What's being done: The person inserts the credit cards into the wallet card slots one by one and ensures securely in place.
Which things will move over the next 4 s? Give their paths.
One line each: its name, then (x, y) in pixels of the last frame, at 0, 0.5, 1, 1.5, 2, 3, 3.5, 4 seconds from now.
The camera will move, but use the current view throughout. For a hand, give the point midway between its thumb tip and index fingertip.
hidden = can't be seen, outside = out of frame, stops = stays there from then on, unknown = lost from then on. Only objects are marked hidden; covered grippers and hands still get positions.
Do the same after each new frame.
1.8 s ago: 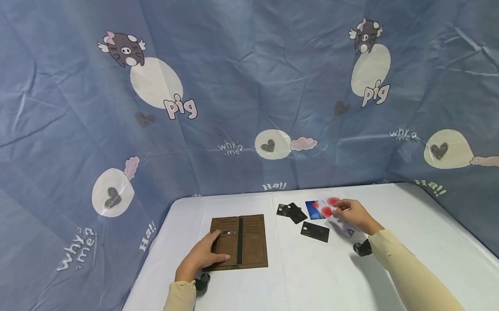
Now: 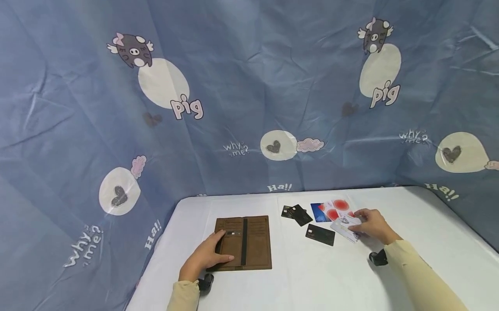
white credit card with triangle logo: (350, 221) (346, 220) (346, 219) (347, 219) (349, 217) (306, 198) (294, 197) (285, 199)
right hand: (348, 222) (341, 225) (341, 224) (341, 223) (344, 221) (300, 193) (291, 192) (282, 197)

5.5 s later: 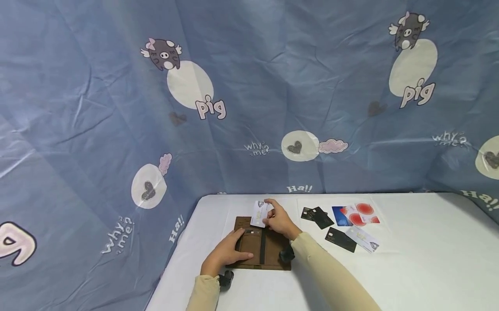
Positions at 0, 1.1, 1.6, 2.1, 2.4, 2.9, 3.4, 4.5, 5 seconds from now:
white credit card with triangle logo: (261, 213) (253, 218) (254, 220) (254, 220) (254, 221) (254, 222) (253, 222) stops
right hand: (258, 210) (251, 216) (253, 218) (253, 219) (252, 220) stops

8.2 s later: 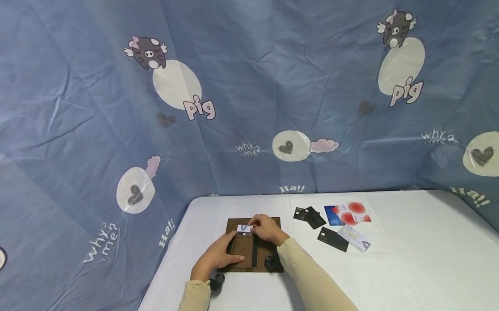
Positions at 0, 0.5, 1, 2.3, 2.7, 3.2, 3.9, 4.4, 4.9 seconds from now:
right hand: (245, 229) (244, 229) (245, 230) (240, 233) (240, 233) (246, 223) (279, 214) (311, 208) (326, 206)

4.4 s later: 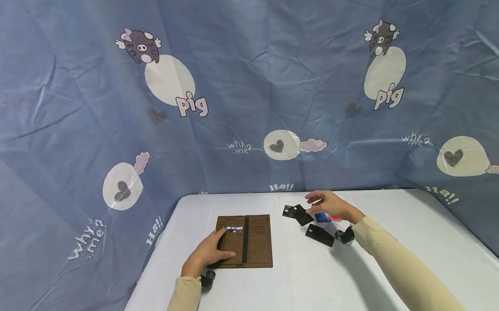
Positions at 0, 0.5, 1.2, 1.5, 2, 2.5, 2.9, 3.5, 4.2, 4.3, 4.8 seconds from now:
right hand: (300, 205) (314, 204) (316, 215) (315, 222) (316, 226) (313, 227) (315, 227) (318, 229) stops

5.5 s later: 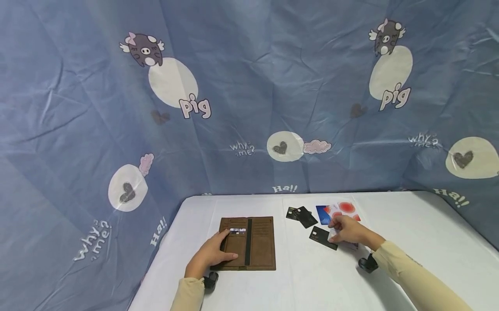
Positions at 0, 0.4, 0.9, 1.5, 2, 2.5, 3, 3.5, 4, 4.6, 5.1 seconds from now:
white credit card with triangle logo: (343, 238) (344, 238) (342, 239) (341, 238) (340, 234) (340, 233) (334, 224) (326, 217) (318, 209) (306, 208) (297, 206)
right hand: (324, 235) (324, 235) (329, 238) (330, 238) (329, 234) (330, 226) (326, 218) (320, 209) (313, 201) (300, 201) (292, 198)

